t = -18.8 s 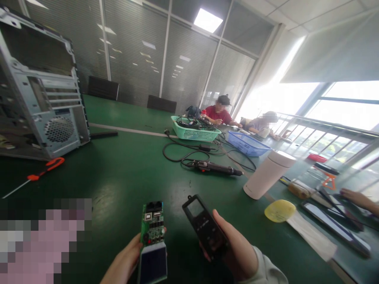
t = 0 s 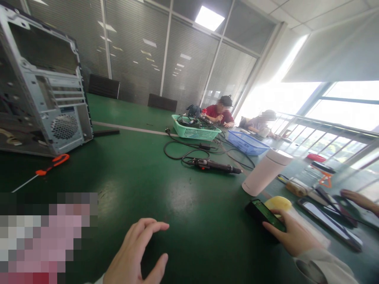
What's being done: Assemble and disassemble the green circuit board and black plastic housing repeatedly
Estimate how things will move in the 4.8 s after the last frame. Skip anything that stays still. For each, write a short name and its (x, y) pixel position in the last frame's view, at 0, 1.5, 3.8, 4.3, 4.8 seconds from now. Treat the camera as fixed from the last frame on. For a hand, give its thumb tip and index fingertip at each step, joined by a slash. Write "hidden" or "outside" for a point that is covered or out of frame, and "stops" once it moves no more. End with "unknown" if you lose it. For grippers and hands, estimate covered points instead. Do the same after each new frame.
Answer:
green circuit board with display: (268, 215) (189, 250) (183, 256) (162, 233) (150, 219)
black plastic housing: (265, 220) (191, 247) (196, 251) (186, 244) (205, 224)
right hand: (265, 218)/(267, 213) (200, 235)/(181, 268) (191, 281)/(198, 225) (191, 265)/(193, 223) (218, 218)/(202, 229)

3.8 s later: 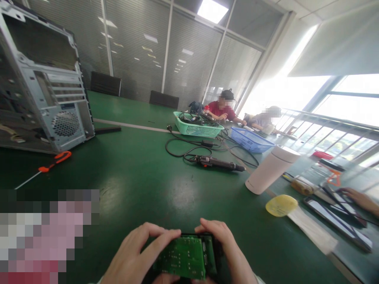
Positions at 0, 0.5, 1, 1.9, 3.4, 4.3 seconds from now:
green circuit board with display: (185, 256) (163, 231) (151, 216) (150, 216) (164, 220) (176, 254)
black plastic housing: (198, 254) (188, 244) (207, 223) (206, 222) (287, 228) (287, 228)
right hand: (193, 281)/(200, 225) (193, 264)/(194, 222) (220, 217)/(204, 227) (209, 238)/(212, 214) (188, 211)/(180, 199) (187, 266)/(186, 237)

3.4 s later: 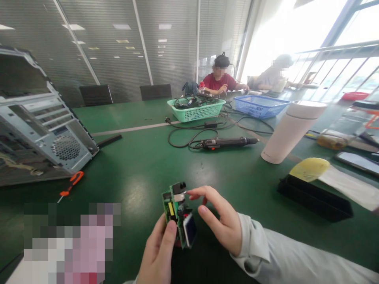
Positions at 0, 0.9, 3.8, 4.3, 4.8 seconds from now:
green circuit board with display: (179, 215) (196, 249) hidden hidden hidden
left hand: (170, 220)/(173, 214) (193, 254)/(187, 220) (170, 226)/(175, 217) stops
right hand: (198, 205)/(188, 194) (209, 258)/(202, 230) unknown

